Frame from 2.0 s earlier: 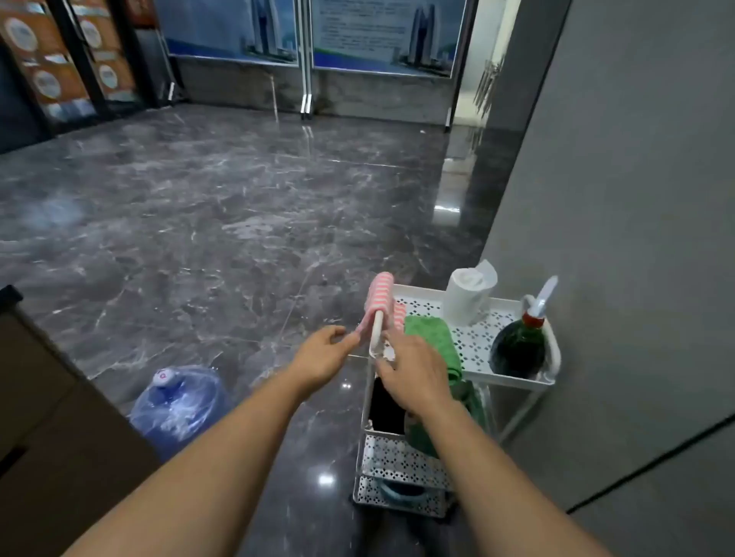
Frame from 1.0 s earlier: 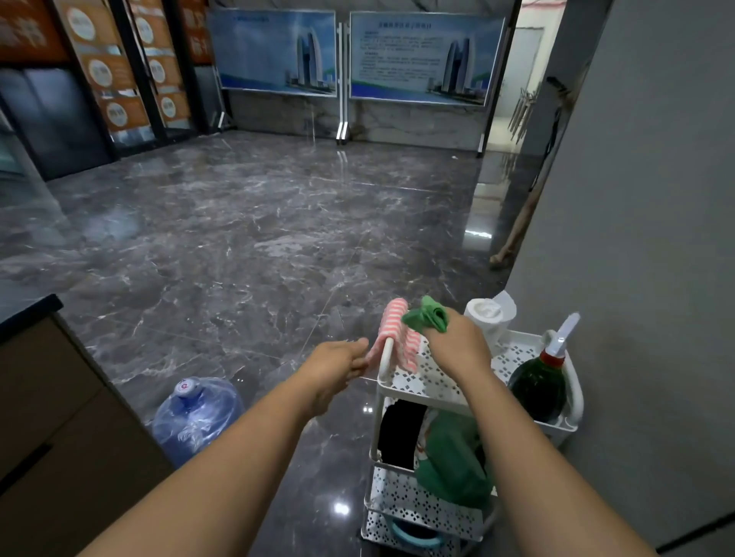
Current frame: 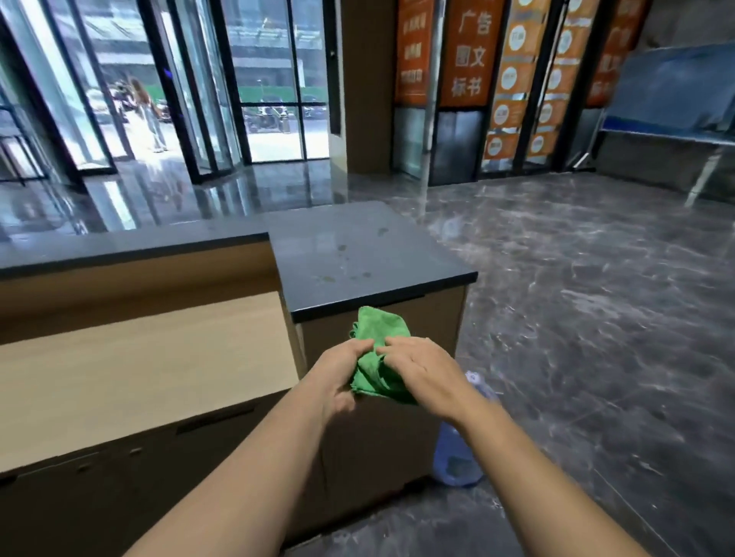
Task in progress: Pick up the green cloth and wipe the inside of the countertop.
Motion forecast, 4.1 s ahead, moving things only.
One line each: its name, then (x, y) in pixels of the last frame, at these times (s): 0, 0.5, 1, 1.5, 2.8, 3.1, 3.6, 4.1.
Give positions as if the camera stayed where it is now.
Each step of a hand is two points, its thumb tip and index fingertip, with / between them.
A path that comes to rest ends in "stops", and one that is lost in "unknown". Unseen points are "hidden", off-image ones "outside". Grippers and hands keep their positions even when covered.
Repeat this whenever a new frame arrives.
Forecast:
green cloth: (380, 354) (208, 369) (181, 339) (210, 344) (179, 360) (202, 362) (191, 360) (139, 384)
left hand: (375, 345)/(393, 354) (219, 360)/(229, 354) (181, 320)/(211, 329) (193, 320)/(218, 331) (86, 428)/(66, 400) (85, 427)/(63, 402) (85, 430)/(62, 404) (77, 426)/(61, 389)
right hand: (386, 354)/(378, 366) (212, 371)/(211, 357) (159, 339)/(188, 338) (206, 346)/(221, 329) (167, 368)/(179, 344) (192, 361)/(213, 340) (182, 366)/(193, 342) (123, 394)/(139, 365)

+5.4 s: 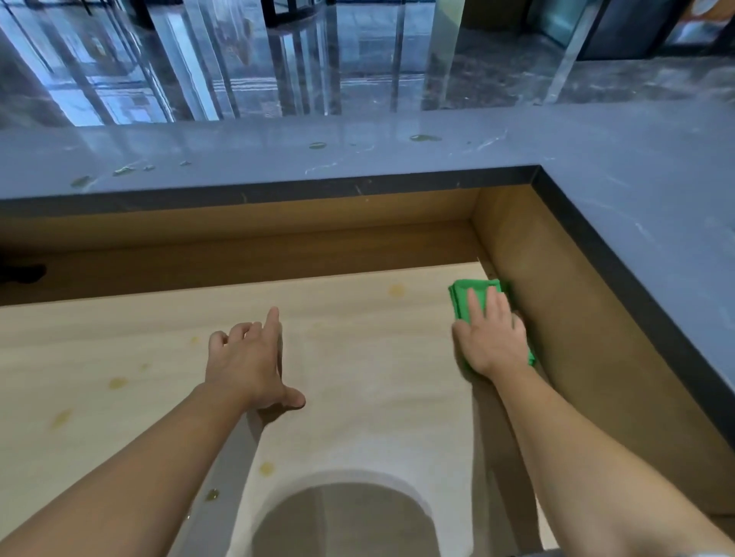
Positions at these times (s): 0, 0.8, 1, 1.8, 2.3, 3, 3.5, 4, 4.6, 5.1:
green cloth: (489, 322) (469, 311) (464, 307) (444, 280) (370, 265) (309, 273) (439, 258) (224, 284) (318, 281) (162, 341)
left hand: (312, 394)/(273, 301) (307, 394)/(260, 308) (306, 395)/(264, 307) (292, 389)/(269, 304) (296, 374)/(274, 302) (295, 374)/(276, 298) (300, 370)/(279, 292) (152, 392)/(126, 309) (106, 421)/(94, 332) (86, 447)/(59, 346)
right hand: (462, 316)/(475, 287) (442, 303)/(457, 275) (435, 296)/(457, 273) (416, 269)/(433, 258) (350, 262)/(352, 242) (283, 271)/(284, 251) (414, 255)/(429, 246) (196, 281)/(205, 254) (292, 277)/(312, 262) (128, 347)/(144, 308)

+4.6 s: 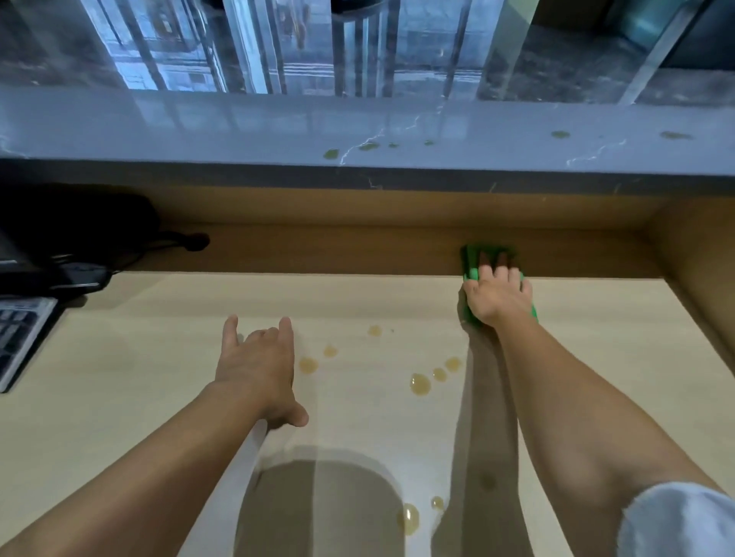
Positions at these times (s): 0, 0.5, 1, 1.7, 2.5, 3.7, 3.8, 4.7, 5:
green cloth: (497, 285) (348, 330) (531, 356) (508, 392) (405, 467) (657, 556) (649, 556) (514, 413) (399, 317)
left hand: (312, 411)/(288, 313) (301, 437)/(267, 326) (316, 498)/(279, 385) (317, 501)/(298, 438) outside/(297, 447) outside outside (283, 484)/(299, 422) (242, 456)/(220, 340)
right hand: (473, 277)/(485, 263) (319, 333)/(329, 293) (503, 348)/(524, 316) (478, 389)/(486, 343) (370, 481)/(377, 417) (615, 545)/(636, 483) (605, 543)/(635, 486) (485, 406)/(513, 366) (371, 313)/(393, 279)

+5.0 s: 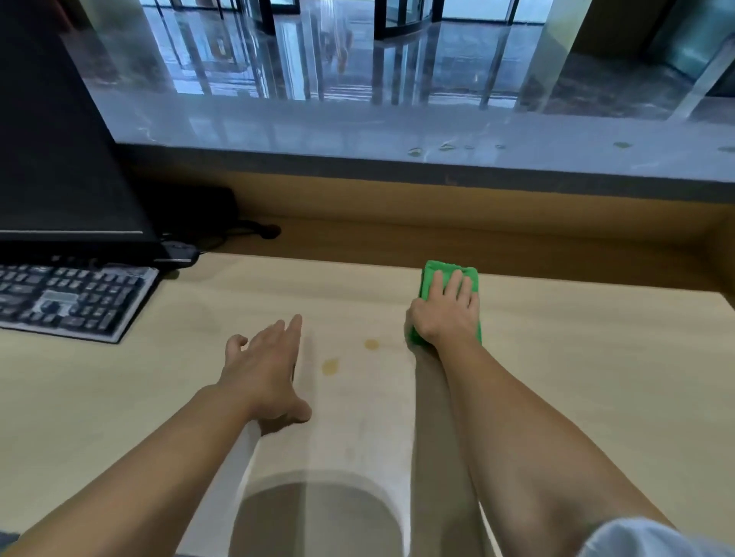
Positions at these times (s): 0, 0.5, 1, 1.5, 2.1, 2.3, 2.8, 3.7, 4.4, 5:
green cloth: (448, 303) (375, 268) (367, 259) (349, 271) (319, 319) (271, 341) (440, 329) (387, 406) (273, 467) (496, 481)
left hand: (313, 405)/(297, 306) (286, 386)/(284, 331) (285, 386)/(291, 316) (290, 380)/(282, 317) (267, 431)/(258, 348) (258, 453)/(251, 410) (254, 463)/(255, 389) (204, 507)/(226, 471) outside/(204, 491) outside/(265, 504)
right hand: (424, 297)/(444, 269) (353, 269)/(360, 263) (344, 258)/(351, 242) (332, 276)/(328, 252) (293, 322)/(299, 283) (248, 356)/(239, 312) (411, 329)/(424, 294) (357, 411)/(364, 360) (239, 495)/(242, 427) (456, 476)/(476, 419)

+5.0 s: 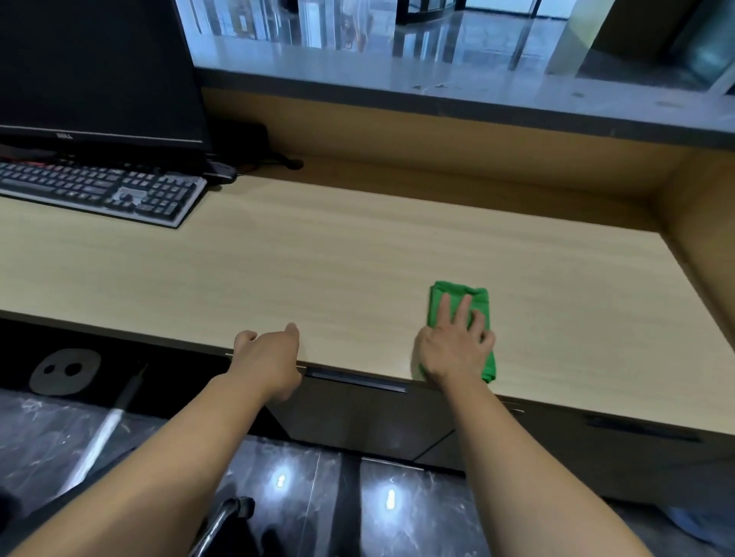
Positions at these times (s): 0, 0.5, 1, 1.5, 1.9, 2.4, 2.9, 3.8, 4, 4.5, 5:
green cloth: (459, 331) (407, 334) (416, 325) (413, 277) (457, 291) (392, 286) (452, 249) (432, 276) (373, 300) (515, 320) (380, 332)
left hand: (281, 358)/(291, 328) (286, 356)/(293, 339) (275, 358)/(290, 348) (300, 320)/(306, 317) (303, 300)/(311, 305) (300, 289)/(308, 298) (331, 271)/(340, 272) (309, 278)/(321, 283) (302, 294)/(317, 284) (320, 303)/(342, 283) (306, 301)/(327, 271)
right hand: (430, 325)/(450, 291) (380, 342)/(387, 299) (386, 326)/(403, 286) (390, 277)/(395, 248) (430, 283)/(450, 258) (370, 291)/(372, 259) (430, 244)/(443, 220) (406, 274)/(420, 244) (345, 307)/(352, 271) (491, 319)/(512, 290) (358, 349)/(366, 300)

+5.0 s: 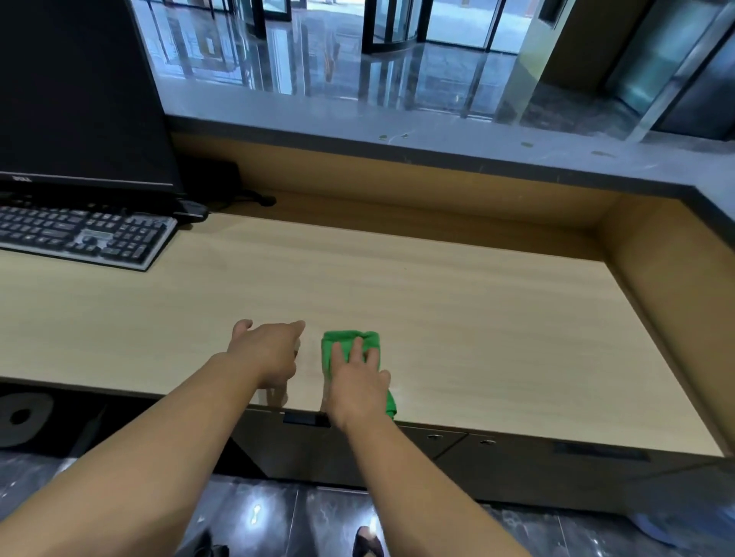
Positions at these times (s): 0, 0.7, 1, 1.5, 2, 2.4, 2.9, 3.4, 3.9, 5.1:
green cloth: (356, 371) (405, 190) (420, 131) (409, 128) (311, 115) (292, 106) (352, 110) (327, 113) (410, 126) (356, 128)
left hand: (282, 346)/(302, 312) (309, 226)/(334, 190) (328, 170)/(341, 135) (285, 146)/(279, 106) (231, 136)/(233, 97) (241, 133)/(235, 120) (233, 132)/(244, 93) (243, 136)/(244, 96) (298, 142)/(317, 108) (304, 151)/(311, 105)
right hand: (335, 389)/(341, 339) (404, 194)/(404, 161) (420, 131)/(425, 100) (379, 113)/(398, 101) (281, 103)/(286, 82) (271, 103)/(270, 77) (328, 111)/(340, 79) (303, 113)/(305, 82) (387, 122)/(396, 95) (335, 119)/(335, 95)

